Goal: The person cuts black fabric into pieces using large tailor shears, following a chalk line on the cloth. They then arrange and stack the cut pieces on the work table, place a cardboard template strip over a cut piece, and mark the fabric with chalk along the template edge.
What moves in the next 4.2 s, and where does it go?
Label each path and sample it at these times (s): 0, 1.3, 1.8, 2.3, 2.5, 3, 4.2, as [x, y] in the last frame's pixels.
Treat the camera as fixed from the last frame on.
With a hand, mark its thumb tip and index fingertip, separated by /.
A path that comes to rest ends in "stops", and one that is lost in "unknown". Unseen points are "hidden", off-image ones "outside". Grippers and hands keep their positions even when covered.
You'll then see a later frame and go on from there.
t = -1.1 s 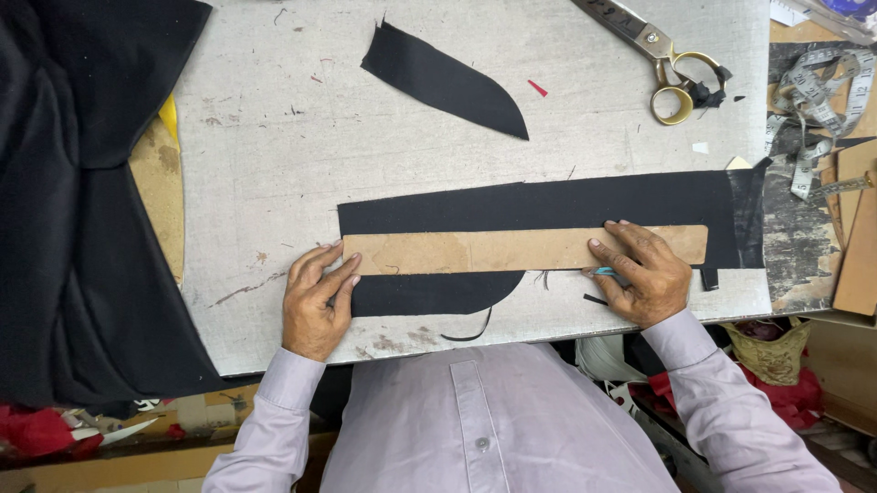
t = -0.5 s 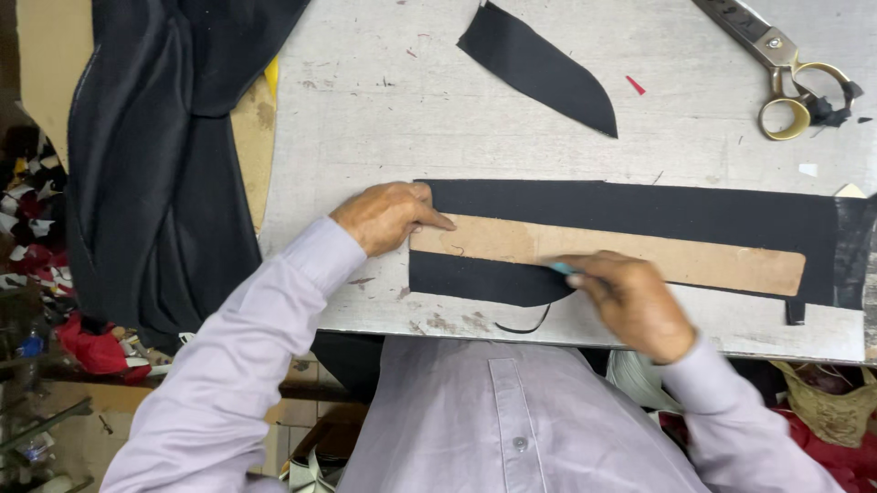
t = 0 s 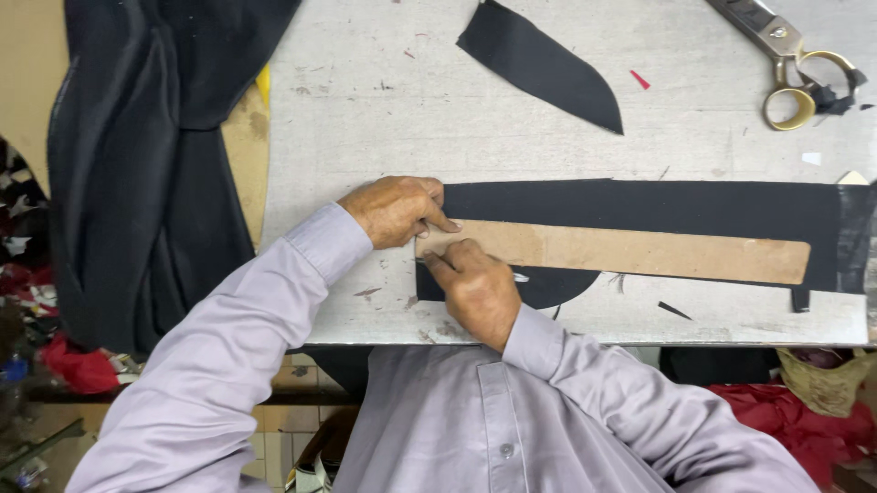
brown cardboard template strip: [612, 251] [593, 245] [593, 245] [603, 254] [576, 259] [514, 79] [542, 71]
long black fabric panel: [644, 212] [644, 212] [644, 212] [644, 212] [644, 212] [603, 226] [554, 202]
curved black fabric piece: [528, 286] [508, 281] [522, 300] [553, 101] stops
small teal cutter blade: hidden [542, 315] [579, 323] [644, 283] [686, 314] [837, 266] [859, 262]
left hand: [427, 231]/[455, 232] [464, 309]/[462, 277] [446, 303]/[454, 287] [454, 281]/[451, 217] [422, 290]/[408, 246] [390, 224]/[356, 166] [301, 185]/[290, 168]
right hand: [443, 272]/[426, 253] [542, 308]/[536, 282] [581, 309]/[566, 295] [626, 277]/[643, 253] [664, 297]/[684, 287] [798, 257]/[833, 261] [784, 238]/[836, 233]

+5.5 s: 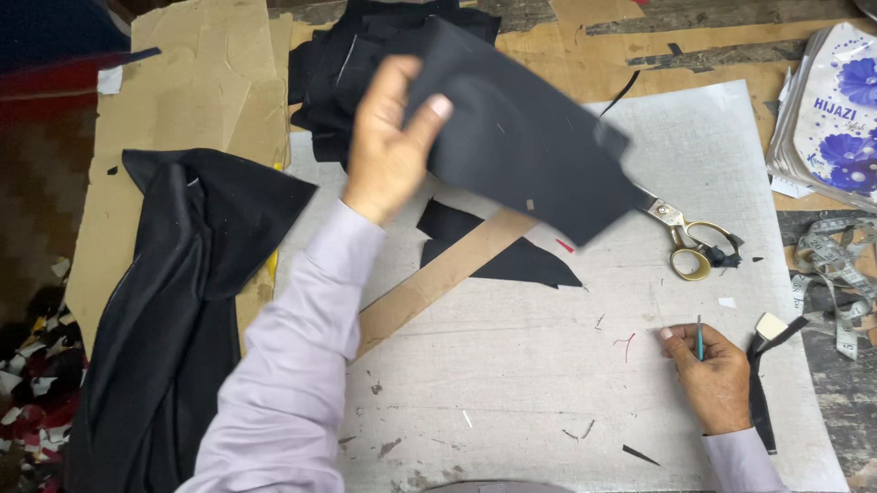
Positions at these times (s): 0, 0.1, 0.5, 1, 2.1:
brown cardboard template strip: [445, 271] [445, 271] [497, 241] [383, 197] [362, 245]
long black fabric panel: [521, 137] [470, 65] [427, 68] stops
curved black fabric piece: [463, 227] [463, 227] [463, 227] [486, 235] [497, 249]
curved black fabric piece: [503, 264] [503, 264] [503, 264] [483, 265] hidden
small teal cutter blade: [699, 340] [701, 341] [637, 303] [541, 256] [562, 278]
left hand: [442, 105]/[429, 71] [364, 62]/[301, 33] [436, 331]/[409, 290] [358, 298]/[321, 275] [455, 221]/[448, 210]
right hand: [663, 334]/[666, 336] [665, 339]/[667, 340] [605, 306]/[619, 292] [527, 267]/[535, 248] [539, 287]/[558, 261]

